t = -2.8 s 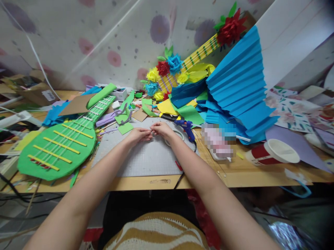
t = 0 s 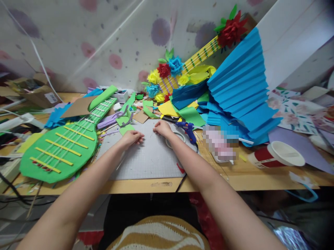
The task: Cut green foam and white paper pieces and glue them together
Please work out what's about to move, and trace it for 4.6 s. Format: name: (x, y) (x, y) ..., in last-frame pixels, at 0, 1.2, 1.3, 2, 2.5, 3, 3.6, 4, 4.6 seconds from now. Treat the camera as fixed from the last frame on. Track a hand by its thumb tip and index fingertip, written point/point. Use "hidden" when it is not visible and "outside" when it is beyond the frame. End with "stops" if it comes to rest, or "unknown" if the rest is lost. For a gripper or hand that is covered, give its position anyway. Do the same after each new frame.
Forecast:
white-handled scissors: (175, 137) (163, 136) (161, 135) (155, 138) (154, 137) (156, 138) (156, 139) (157, 141) (166, 137)
thin white paper strip: (143, 136) (145, 131) (145, 131) (144, 130) (144, 129) (150, 133) stops
left hand: (145, 136)/(144, 136) (146, 130)/(146, 130) (146, 129)/(145, 130) (150, 132)/(145, 127) (150, 132)/(145, 126) (152, 135)/(149, 135) (151, 136)/(149, 136) (151, 137)/(149, 137) (149, 130)/(143, 125)
right hand: (153, 131)/(155, 127) (161, 141)/(167, 134) (160, 141)/(165, 134) (152, 144)/(157, 135) (151, 141)/(157, 140) (154, 143)/(156, 143) (152, 143)/(156, 143) (155, 145)/(158, 146) (165, 138)/(169, 132)

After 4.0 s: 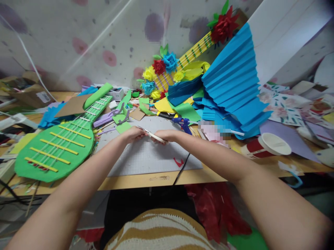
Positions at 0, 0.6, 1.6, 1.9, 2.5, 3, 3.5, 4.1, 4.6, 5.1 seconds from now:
white-handled scissors: (153, 136) (163, 132) (167, 131) stops
left hand: (148, 134)/(146, 133) (145, 127)/(139, 122) (141, 125)/(140, 123) (138, 127)/(137, 126) (138, 127)/(136, 127) (142, 130)/(139, 127) (144, 128)/(142, 127) (148, 130)/(145, 130) (150, 134)/(147, 133) (150, 135)/(148, 135)
right hand: (152, 141)/(155, 142) (162, 134)/(166, 129) (140, 135)/(141, 136) (146, 127)/(147, 128) (147, 128)/(144, 127) (145, 130)/(143, 127) (144, 130)/(145, 132) (146, 128)/(146, 128) stops

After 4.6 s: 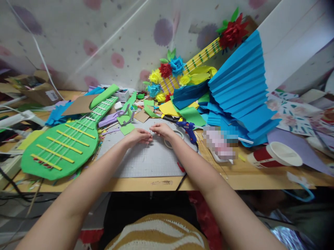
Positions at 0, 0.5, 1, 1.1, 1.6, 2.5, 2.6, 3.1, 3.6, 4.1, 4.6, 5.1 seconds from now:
white-handled scissors: (173, 135) (173, 135) (173, 135) (173, 135) (173, 135) (173, 135) (173, 135) (173, 135) (168, 136) (169, 134) (159, 134) (151, 135)
thin white paper strip: (151, 132) (152, 133) (153, 133) (153, 133) (152, 134) (148, 132) (148, 132) (141, 134) (143, 135) (147, 131) stops
left hand: (154, 136)/(151, 136) (155, 137)/(152, 138) (154, 138)/(152, 138) (154, 137)/(152, 138) (152, 135)/(150, 136) (147, 131)/(147, 134) (148, 131)/(146, 133) (141, 131)/(140, 134) (142, 132)/(143, 134) (146, 132)/(146, 134) (146, 128)/(146, 131) (146, 133)/(148, 133)
right hand: (149, 129)/(151, 130) (150, 129)/(152, 129) (150, 129)/(153, 129) (150, 128)/(153, 128) (151, 125)/(156, 125) (150, 122)/(154, 124) (150, 122)/(154, 123) (148, 127)/(152, 128) (168, 135)/(168, 132) (170, 138)/(173, 134) (154, 142)/(162, 131) (147, 144)/(154, 135)

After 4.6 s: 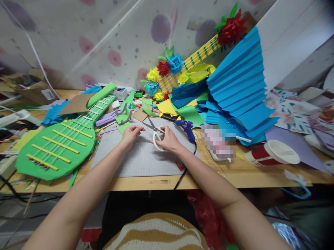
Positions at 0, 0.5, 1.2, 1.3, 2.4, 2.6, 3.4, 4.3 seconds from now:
white-handled scissors: (156, 133) (148, 134) (151, 134) (151, 135) (163, 133) (165, 133) (171, 134) (171, 134)
thin white paper strip: (143, 130) (142, 130) (145, 129) (146, 129) (140, 129) (141, 131) (146, 130) (148, 135)
left hand: (143, 127)/(143, 130) (143, 132)/(145, 132) (145, 130)/(147, 132) (146, 130)/(146, 132) (140, 127)/(140, 126) (143, 128)/(141, 127) (146, 135)/(145, 132) (149, 135)/(148, 135)
right hand: (152, 142)/(160, 130) (145, 143)/(152, 134) (151, 143)/(153, 138) (151, 143)/(152, 142) (164, 137)/(168, 131) unknown

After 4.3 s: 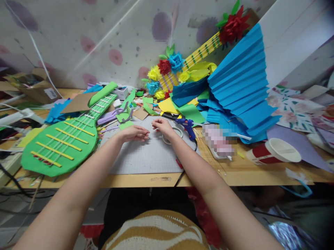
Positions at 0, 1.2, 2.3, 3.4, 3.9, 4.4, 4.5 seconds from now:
white-handled scissors: (172, 132) (167, 130) (154, 134) (154, 131) stops
thin white paper strip: (149, 133) (144, 135) (143, 130) (146, 129) stops
left hand: (150, 133)/(149, 133) (145, 133)/(144, 133) (145, 131)/(143, 129) (145, 130)/(145, 129) (147, 130)/(147, 130) unknown
right hand: (152, 123)/(153, 124) (166, 135)/(172, 129) (151, 142)/(157, 131) (147, 135)/(153, 139) (150, 136)/(154, 136) (154, 138)/(156, 136) (154, 138)/(156, 136)

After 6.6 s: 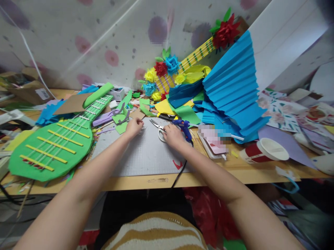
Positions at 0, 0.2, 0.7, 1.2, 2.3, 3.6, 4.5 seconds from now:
white-handled scissors: (162, 131) (161, 130) (164, 130) (164, 130) (164, 130) (160, 129) (155, 130)
left hand: (143, 124)/(142, 124) (136, 125)/(137, 126) (134, 129)/(133, 135) (134, 129)/(133, 135) (136, 131)/(135, 137) (121, 136)/(125, 135) (127, 134)/(132, 131)

